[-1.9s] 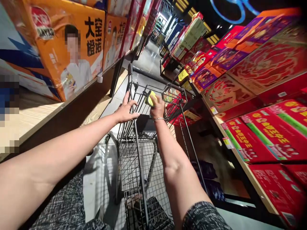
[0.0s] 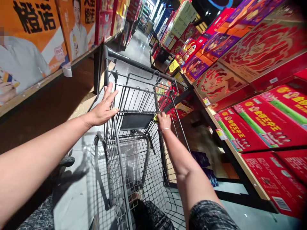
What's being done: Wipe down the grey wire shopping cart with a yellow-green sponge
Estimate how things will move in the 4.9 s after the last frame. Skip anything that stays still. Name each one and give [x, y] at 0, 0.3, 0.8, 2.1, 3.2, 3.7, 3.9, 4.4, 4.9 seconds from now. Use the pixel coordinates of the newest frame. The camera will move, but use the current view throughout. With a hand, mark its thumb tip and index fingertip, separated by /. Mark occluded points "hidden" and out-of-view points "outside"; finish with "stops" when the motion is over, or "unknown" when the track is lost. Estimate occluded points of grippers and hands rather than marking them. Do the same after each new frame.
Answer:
yellow-green sponge: [156, 118] [173, 106] [143, 141] hidden [135, 154] [123, 137] [116, 143] [135, 158] [180, 127]
left hand: [118, 109]/[118, 90] [124, 108]/[124, 98] [129, 115]/[130, 111] [130, 111]/[131, 109] [134, 124]/[128, 125] [131, 116]/[123, 119] unknown
right hand: [159, 119]/[157, 117] [166, 109]/[164, 107] [140, 146]/[141, 140] [154, 145]/[152, 145] [132, 162]/[134, 153] [117, 141]/[118, 131] [117, 140]/[118, 130] [139, 162]/[135, 156] [177, 133]/[174, 128]

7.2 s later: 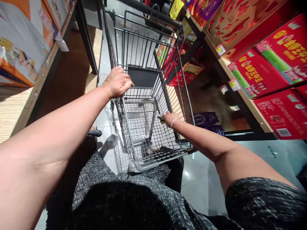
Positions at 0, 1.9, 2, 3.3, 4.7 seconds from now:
yellow-green sponge: [163, 118] hidden [178, 154] [157, 157] [219, 137]
grey wire shopping cart: [146, 99] [152, 105] [152, 106] [154, 111] [169, 116]
left hand: [131, 82]/[133, 86] [145, 97]/[143, 101] [145, 97]/[143, 101] [145, 101]/[140, 105] [181, 134]/[184, 114]

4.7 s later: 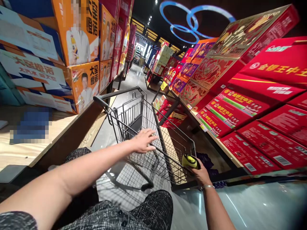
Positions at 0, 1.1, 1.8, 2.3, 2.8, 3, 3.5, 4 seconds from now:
yellow-green sponge: [190, 162] [111, 151] [98, 136] [124, 150] [105, 140] [136, 154] [136, 155] [118, 145]
grey wire shopping cart: [149, 137] [148, 151] [151, 148] [152, 144] [151, 143] [152, 143] [152, 147] [149, 145]
left hand: [156, 150]/[159, 138] [82, 124]/[105, 121] [88, 130]/[103, 124] [91, 129]/[103, 120] [92, 128]/[96, 124] [92, 126]/[98, 121] [107, 143]/[113, 128] [101, 135]/[112, 124]
right hand: [187, 166]/[190, 157] [110, 155]/[101, 154] [90, 150]/[78, 148] [121, 157]/[115, 155] [109, 144]/[99, 138] [136, 157]/[132, 154] [137, 158]/[132, 151] [114, 155]/[106, 153]

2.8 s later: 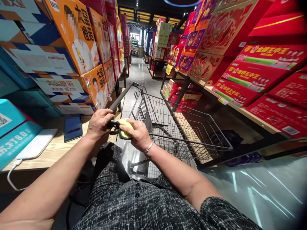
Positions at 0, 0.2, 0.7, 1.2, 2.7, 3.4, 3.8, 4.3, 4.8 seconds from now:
yellow-green sponge: [125, 128] [154, 137] [154, 137] [137, 133] [141, 126] [199, 140] [152, 132] [152, 149] [157, 138]
grey wire shopping cart: [166, 125] [166, 124] [166, 128] [164, 126] [166, 124] [161, 122] [164, 122] [162, 121] [159, 120]
left hand: [113, 121]/[115, 118] [112, 120]/[115, 115] [127, 131]/[128, 118] [121, 125]/[127, 115] [123, 122]/[128, 110] [130, 129]/[134, 119] [133, 123]/[131, 119] [131, 127]/[131, 114] [136, 133]/[142, 120]
right hand: [129, 131]/[120, 127] [154, 139]/[151, 137] [155, 140]/[149, 134] [135, 142]/[129, 140] [139, 131]/[134, 127] [198, 144]/[196, 136] [148, 138]/[144, 134] [151, 152]/[148, 150] [156, 143]/[152, 141]

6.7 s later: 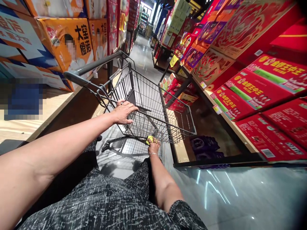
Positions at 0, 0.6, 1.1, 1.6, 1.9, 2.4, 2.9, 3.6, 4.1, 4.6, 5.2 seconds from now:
yellow-green sponge: [151, 139] [166, 122] [169, 118] [170, 120] [169, 123] [163, 128] [154, 144] [138, 140] [151, 143] [140, 135] [141, 139]
grey wire shopping cart: [142, 107] [142, 107] [147, 106] [155, 107] [157, 109] [153, 107] [150, 109] [143, 106] [139, 103] [136, 103] [137, 102]
left hand: [133, 121]/[138, 111] [133, 120]/[137, 110] [135, 117]/[142, 104] [152, 117]/[160, 107] [159, 122]/[160, 115] [151, 118]/[154, 114] [144, 117]/[149, 114] [130, 117]/[140, 108] [128, 116]/[137, 108] [127, 117]/[138, 108] [125, 114]/[135, 105]
right hand: [149, 143]/[145, 139] [167, 125]/[165, 118] [169, 123]/[167, 116] [173, 127]/[171, 117] [170, 129]/[169, 119] [159, 133]/[155, 129] [155, 147]/[150, 143] [137, 146]/[132, 140] [154, 148]/[146, 142] [135, 143]/[131, 138] [137, 146]/[133, 140]

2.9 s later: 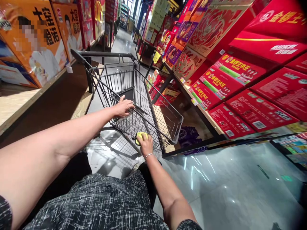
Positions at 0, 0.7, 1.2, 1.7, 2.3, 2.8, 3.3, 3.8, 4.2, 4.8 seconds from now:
yellow-green sponge: [141, 137] [124, 136] [137, 137] [126, 131] [126, 134] [115, 145] [125, 132] [120, 142] [114, 137] [147, 117]
grey wire shopping cart: [134, 103] [127, 101] [123, 99] [119, 98] [120, 98] [119, 98] [119, 97] stops
left hand: [128, 113]/[134, 109] [114, 113]/[124, 104] [112, 112]/[121, 104] [111, 114]/[122, 104] [108, 111]/[118, 101] [110, 121]/[123, 113] [107, 116]/[116, 108] [106, 124]/[118, 118] [102, 122]/[114, 113] [99, 122]/[109, 119]
right hand: [142, 140]/[137, 137] [123, 141]/[118, 136] [140, 141]/[132, 136] [122, 139]/[117, 135] [123, 141]/[119, 135] [110, 153]/[109, 153] [127, 135]/[121, 132] [116, 150]/[111, 148] [111, 143]/[105, 139] [149, 125]/[145, 114]

